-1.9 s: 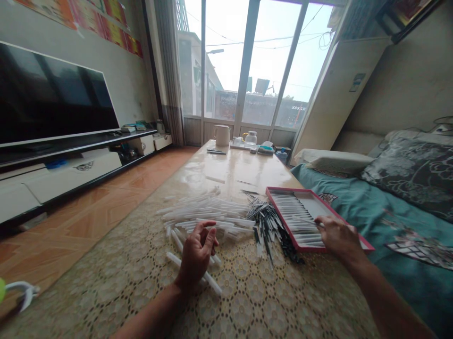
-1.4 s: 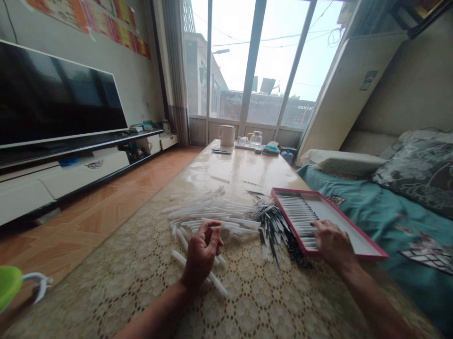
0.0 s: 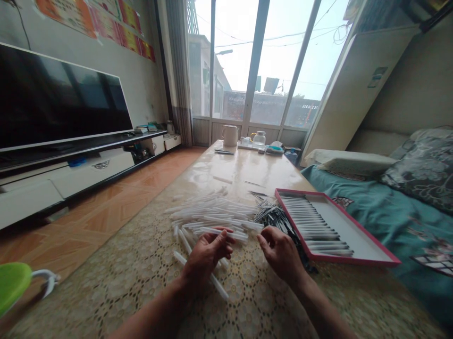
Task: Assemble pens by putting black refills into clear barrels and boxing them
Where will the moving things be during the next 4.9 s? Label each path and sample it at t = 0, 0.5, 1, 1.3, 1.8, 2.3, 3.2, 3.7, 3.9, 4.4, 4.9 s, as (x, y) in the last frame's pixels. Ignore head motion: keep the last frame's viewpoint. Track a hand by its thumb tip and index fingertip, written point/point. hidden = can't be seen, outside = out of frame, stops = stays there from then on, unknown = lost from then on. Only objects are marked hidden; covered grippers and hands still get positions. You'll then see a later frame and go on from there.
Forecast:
clear pen barrel: (226, 234) (220, 232) (216, 228) (216, 230) (228, 239) (213, 227) (223, 232) (224, 233) (225, 234) stops
black pen refill: hidden (269, 234) (251, 237) (243, 239) (239, 243) hidden hidden hidden hidden hidden hidden
small black pen tip: hidden hidden hidden hidden hidden hidden (277, 233) (252, 239) (247, 241) stops
left hand: (229, 233)/(232, 233) (221, 226)/(223, 232) (213, 226)/(212, 226) (218, 228)/(216, 228) (232, 236)/(233, 237) (215, 229)/(217, 226) (224, 230)/(224, 230) (229, 232)/(229, 233) (231, 234)/(230, 234) (231, 234)/(231, 234) (233, 237)/(233, 235)
right hand: (258, 238)/(261, 243) (270, 240)/(272, 245) (263, 243)/(262, 245) (259, 247)/(259, 251) (260, 244)/(254, 246) (291, 240)/(289, 237) (280, 235)/(276, 231) (251, 241)/(253, 238) (247, 244)/(249, 242) (247, 244)/(249, 243) (249, 241)/(249, 250)

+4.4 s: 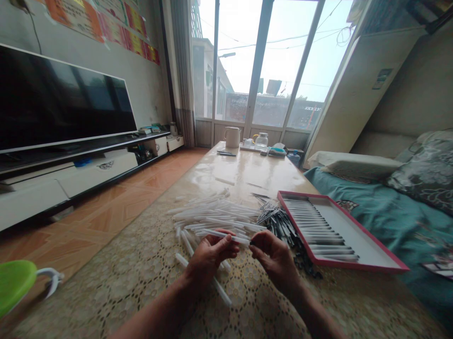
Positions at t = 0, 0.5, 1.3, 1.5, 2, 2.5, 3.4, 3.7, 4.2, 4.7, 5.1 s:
right hand: (250, 247)/(252, 246) (252, 244)/(252, 253) (251, 247)/(251, 252) (253, 244)/(253, 258) (252, 246)/(252, 259) (251, 246)/(252, 257) (251, 247)/(251, 256) (252, 246)/(253, 261) (252, 246)/(252, 259) (251, 247)/(253, 261) (252, 246)/(254, 263)

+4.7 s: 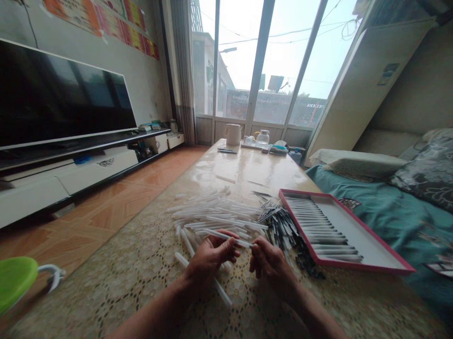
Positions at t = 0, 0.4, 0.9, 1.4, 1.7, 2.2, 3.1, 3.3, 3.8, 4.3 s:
clear pen barrel: (231, 238) (231, 238) (212, 227) (228, 240) (250, 219) (254, 222) (253, 229) (254, 228) (251, 234) (245, 237)
small black pen tip: (253, 246) (253, 247) (233, 231) (245, 249) hidden hidden hidden hidden hidden hidden
clear pen cap: hidden hidden hidden hidden hidden hidden hidden hidden (231, 240) (226, 230)
left hand: (237, 239)/(237, 238) (236, 239)/(237, 239) (219, 224)/(217, 227) (243, 247)/(243, 245) (225, 231)/(226, 228) (241, 257)/(246, 245) unknown
right hand: (252, 246)/(254, 261) (253, 246)/(255, 263) (249, 253)/(255, 265) (247, 253)/(244, 253) (260, 241)/(257, 239) (266, 240)/(261, 235) (269, 245)/(265, 243) (269, 245)/(265, 244) (268, 247)/(264, 247) (261, 249)/(257, 248)

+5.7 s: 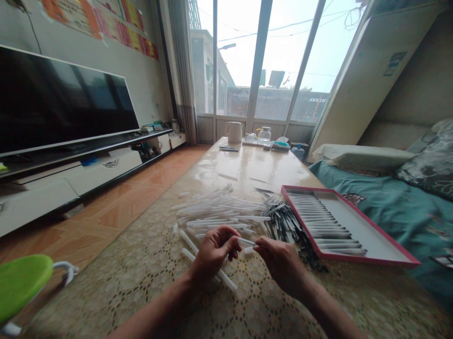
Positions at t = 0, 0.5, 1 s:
clear pen barrel: (244, 241) (248, 243) (306, 199)
clear pen cap: (234, 238) (238, 240) (298, 187)
left hand: (240, 238)/(238, 238) (242, 238)/(241, 238) (237, 229)/(235, 226)
right hand: (257, 247)/(257, 254) (254, 248)/(256, 260) (311, 212)/(304, 210)

